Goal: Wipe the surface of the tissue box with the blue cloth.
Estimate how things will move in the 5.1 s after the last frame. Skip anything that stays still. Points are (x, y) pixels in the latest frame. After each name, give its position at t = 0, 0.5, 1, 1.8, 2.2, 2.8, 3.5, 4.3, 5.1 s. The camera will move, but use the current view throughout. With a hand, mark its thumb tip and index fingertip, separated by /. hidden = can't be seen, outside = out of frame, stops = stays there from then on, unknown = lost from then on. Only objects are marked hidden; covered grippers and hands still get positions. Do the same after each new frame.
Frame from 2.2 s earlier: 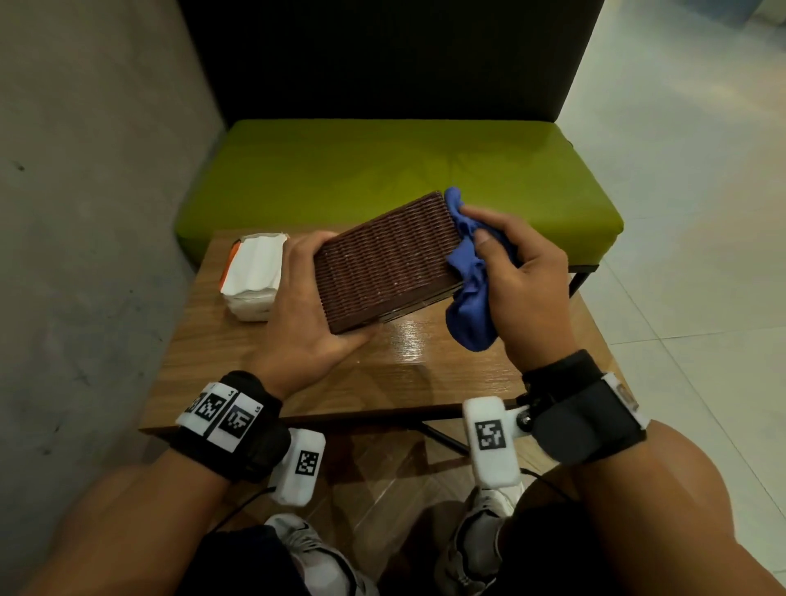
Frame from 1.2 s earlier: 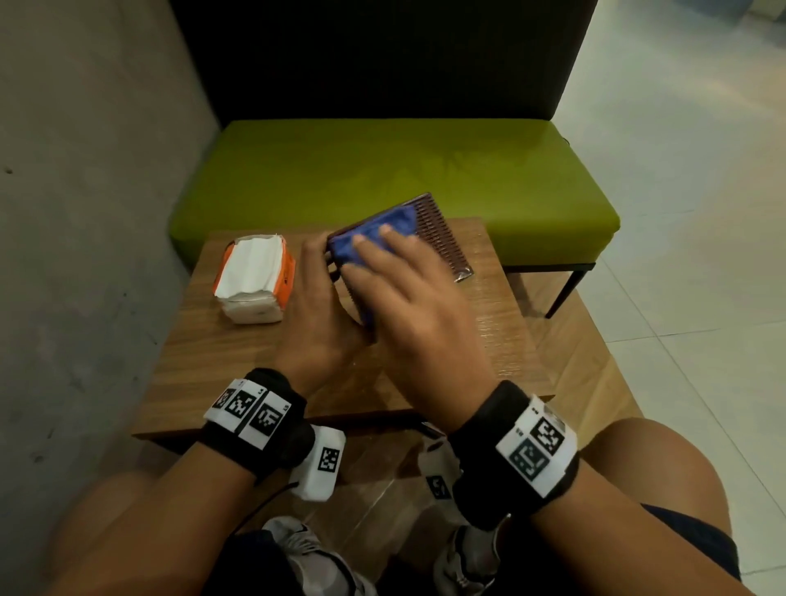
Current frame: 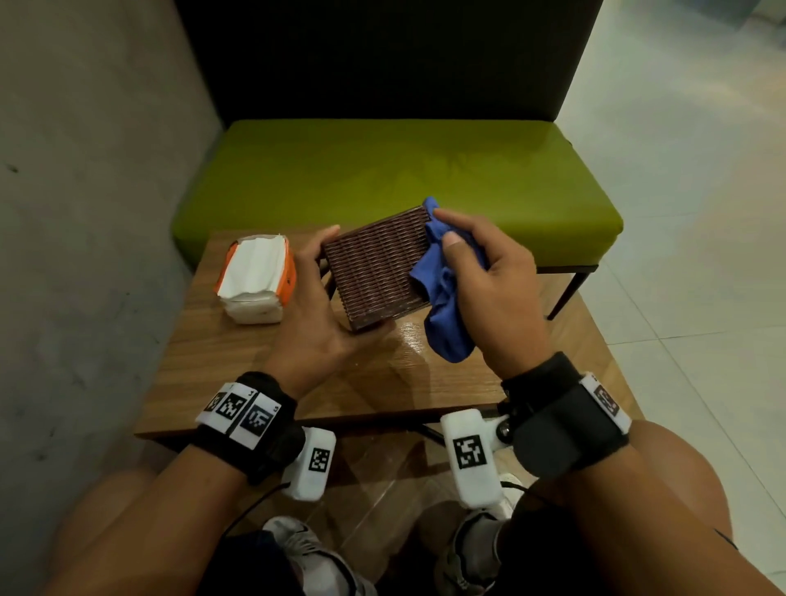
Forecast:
brown woven tissue box: (386, 267) (388, 271) (388, 258) (408, 242) (393, 237) (408, 239) (392, 251) (396, 258) (390, 278)
blue cloth: (442, 285) (422, 263) (415, 275) (361, 281) (473, 247) (472, 220) (444, 250) (428, 260) (437, 271)
dark brown grid-patterned box lid: hidden hidden hidden hidden (410, 285) (426, 279) hidden hidden hidden
left hand: (393, 326)/(336, 239) (399, 327)/(368, 245) (387, 321)/(342, 242) (376, 312)/(338, 245) (386, 310)/(328, 218) (405, 296)/(362, 213) (382, 309)/(351, 230) (413, 314)/(361, 228) (399, 331)/(349, 254)
right hand: (452, 236)/(441, 209) (431, 254)/(423, 210) (427, 270)/(403, 232) (373, 302)/(351, 260) (491, 213)/(473, 185) (487, 209)/(473, 176) (461, 226)/(440, 193) (454, 239)/(433, 203) (445, 266)/(438, 228)

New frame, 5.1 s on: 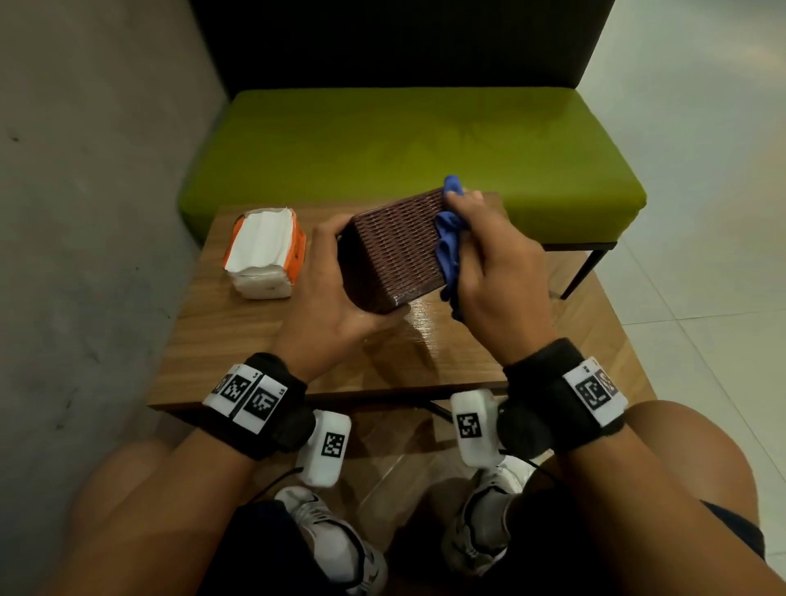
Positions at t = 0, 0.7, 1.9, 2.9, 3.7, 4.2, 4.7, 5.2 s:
brown woven tissue box: (400, 249) (406, 246) (399, 240) (450, 234) (423, 272) (417, 260) (419, 257) (415, 252)
blue cloth: (450, 242) (475, 269) (462, 235) (401, 231) (467, 222) (458, 233) (427, 253) (448, 220)
dark brown grid-patterned box lid: hidden (418, 298) hidden (499, 267) (423, 272) (419, 260) (424, 257) (419, 252)
left hand: (409, 306)/(358, 225) (417, 310)/(360, 220) (401, 305)/(349, 218) (400, 292)/(385, 232) (407, 284)/(387, 256) (382, 276)/(378, 260) (394, 273)/(377, 247) (390, 270)/(377, 245)
right hand: (459, 237)/(451, 196) (489, 225)/(471, 199) (479, 217)/(463, 180) (396, 271)/(382, 221) (445, 271)/(433, 210) (473, 257)/(460, 221) (433, 264)/(430, 232) (458, 228)/(446, 211)

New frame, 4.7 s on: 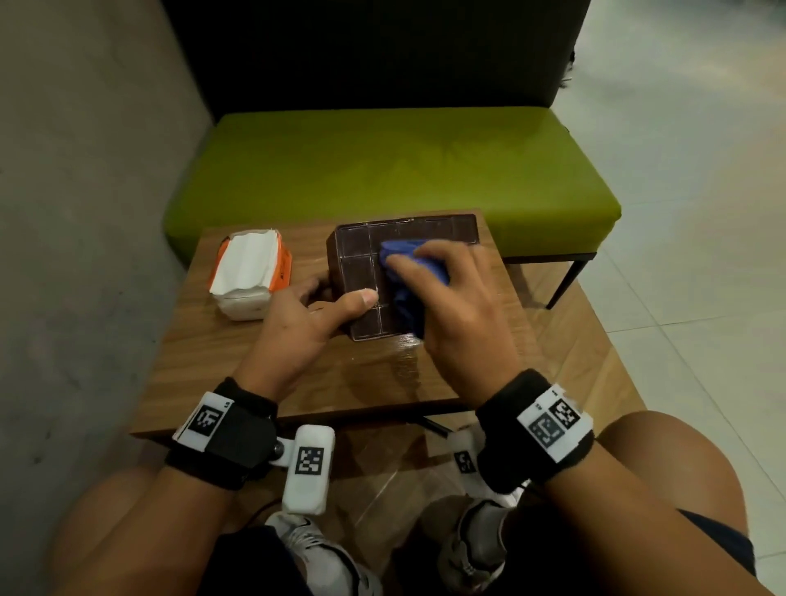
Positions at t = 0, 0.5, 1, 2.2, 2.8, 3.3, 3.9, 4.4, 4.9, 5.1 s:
brown woven tissue box: (400, 276) (397, 272) (403, 275) (393, 250) (384, 255) (402, 256) (394, 234) (395, 246) (395, 274) (394, 272)
blue cloth: (408, 273) (427, 241) (396, 263) (432, 262) (458, 287) (468, 241) (438, 275) (445, 252) (434, 241) (428, 262)
dark brown grid-patterned box lid: (405, 276) (400, 272) (408, 275) (393, 250) (384, 255) (402, 256) (394, 233) (395, 245) (395, 274) (397, 272)
left hand: (376, 294)/(360, 268) (372, 291)/(360, 266) (374, 295)/(361, 267) (356, 278)/(356, 267) (371, 305)/(337, 255) (360, 290)/(362, 278) (351, 282)/(342, 260) (367, 315)/(349, 276) (367, 284)/(369, 275) (369, 278)/(361, 273)
right hand: (414, 283)/(410, 252) (436, 249)/(425, 232) (404, 270)/(399, 244) (444, 285)/(436, 259) (478, 262)/(468, 236) (473, 253)/(468, 232) (448, 286)/(441, 265) (460, 253)/(448, 224) (453, 252)/(436, 232) (434, 284)/(429, 258)

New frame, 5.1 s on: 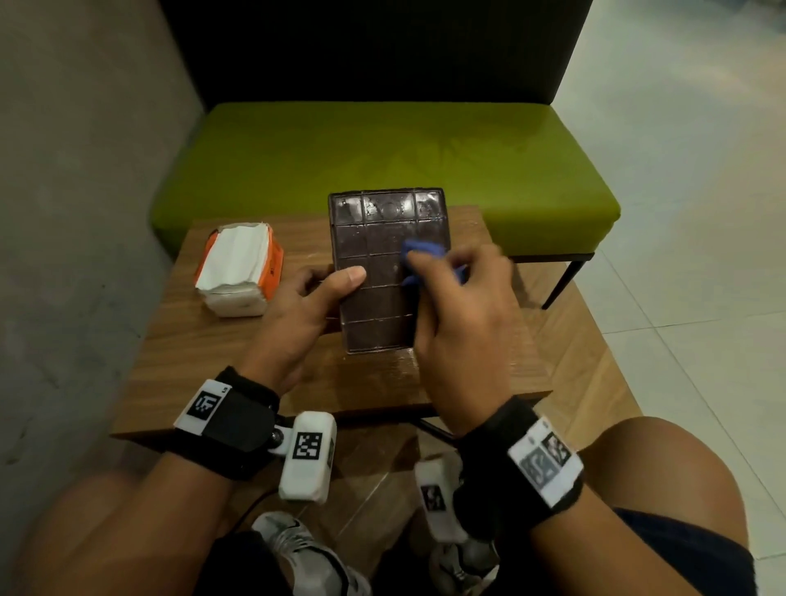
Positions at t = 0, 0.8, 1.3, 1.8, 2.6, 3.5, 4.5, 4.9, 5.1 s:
brown woven tissue box: (388, 269) (371, 236) (369, 233) (359, 222) (348, 206) (369, 215) (384, 276) (391, 264) (378, 287)
blue cloth: (424, 259) (402, 302) (438, 271) (398, 333) (417, 301) (373, 307) (398, 235) (360, 243) (383, 209)
dark brown grid-patterned box lid: (391, 269) (373, 235) (370, 232) (360, 220) (349, 204) (372, 210) (386, 276) (396, 261) (382, 287)
left hand: (361, 276)/(354, 270) (345, 261)/(339, 250) (347, 260)/(344, 250) (334, 249)/(336, 247) (328, 234)/(330, 238) (355, 249)/(353, 263) (362, 288)/(351, 278) (360, 279)/(350, 270) (358, 297)/(347, 283)
right hand: (430, 283)/(424, 256) (411, 315)/(402, 290) (448, 285)/(442, 257) (410, 315)/(399, 292) (429, 285)/(416, 265) (386, 315)/(388, 300) (416, 225)/(418, 196) (380, 282)/(367, 215) (410, 252)/(398, 194)

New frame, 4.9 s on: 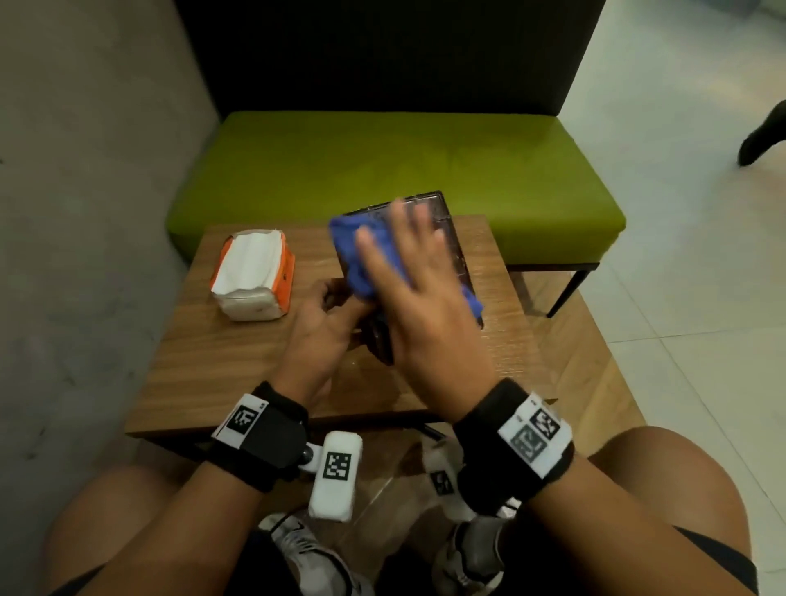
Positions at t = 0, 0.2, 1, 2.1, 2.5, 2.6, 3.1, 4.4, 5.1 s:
brown woven tissue box: (403, 273) (390, 295) (387, 264) (377, 310) (370, 296) (363, 287) (382, 273) (379, 302) (366, 291)
blue cloth: (375, 253) (394, 225) (457, 342) (433, 283) (385, 268) (369, 278) (364, 304) (451, 332) (444, 281)
dark brown grid-patterned box lid: (408, 270) (394, 295) (387, 264) hidden hidden hidden hidden (381, 336) (366, 281)
left hand: (374, 287)/(362, 278) (372, 304)/(360, 290) (360, 294)/(351, 264) (325, 258)/(358, 286) (342, 290)/(347, 284) (336, 288)/(342, 280) (332, 269)/(366, 294) (362, 352)/(338, 284) (336, 282)/(337, 322)
right hand: (393, 290)/(382, 227) (422, 262)/(411, 207) (467, 276)/(442, 270) (448, 325)/(434, 266) (415, 323)/(396, 271) (411, 328)/(386, 277) (392, 350)/(371, 297) (434, 262)/(426, 293) (453, 284)/(460, 282)

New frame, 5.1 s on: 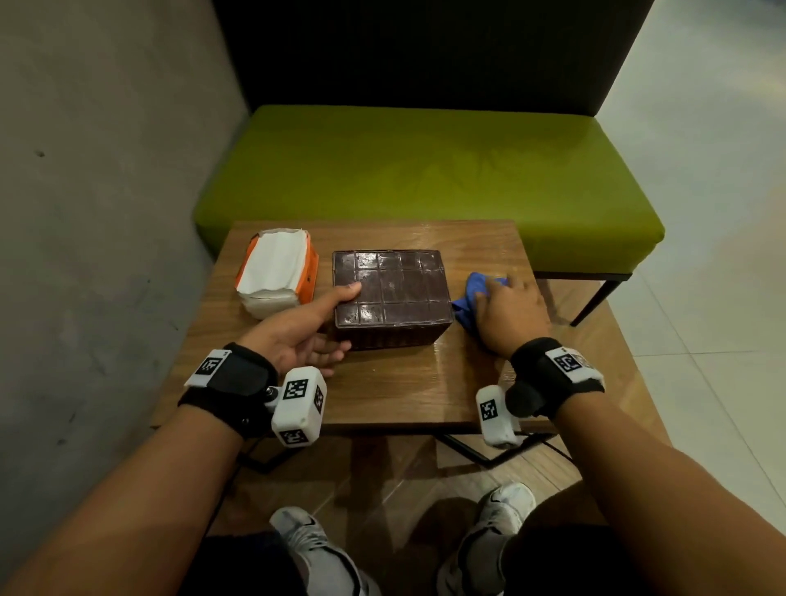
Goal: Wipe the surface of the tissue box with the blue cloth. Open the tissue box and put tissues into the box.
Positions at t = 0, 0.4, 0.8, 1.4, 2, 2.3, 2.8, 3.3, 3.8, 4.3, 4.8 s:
brown woven tissue box: (391, 299) (391, 298) (390, 292) (390, 290) (384, 291) (386, 291) (383, 283) (384, 289) (382, 292) (387, 303) (388, 302)
blue cloth: (475, 299) (499, 303) stops
dark brown grid-patterned box lid: (391, 288) (392, 282) (391, 275) (390, 274) (384, 275) (385, 273) (383, 266) (383, 272) (380, 274) (380, 271) (384, 241)
left hand: (361, 288)/(359, 327) (366, 276)/(351, 313) (367, 284)/(350, 293) (352, 292)/(358, 275) (335, 283)/(337, 270) (342, 286)/(333, 277) (365, 309)/(356, 271) (370, 324)/(331, 264) (366, 332)/(343, 252) (365, 332)/(344, 252) (370, 327)/(345, 251)
right hand: (480, 294)/(487, 291) (441, 291)/(436, 266) (437, 285)/(439, 272) (437, 283)/(436, 267) (439, 285)/(440, 279) (435, 281)/(432, 283) (436, 285)/(430, 263) (417, 311)/(431, 268) (398, 317)/(395, 224) (402, 304)/(390, 242) (408, 278)/(409, 222)

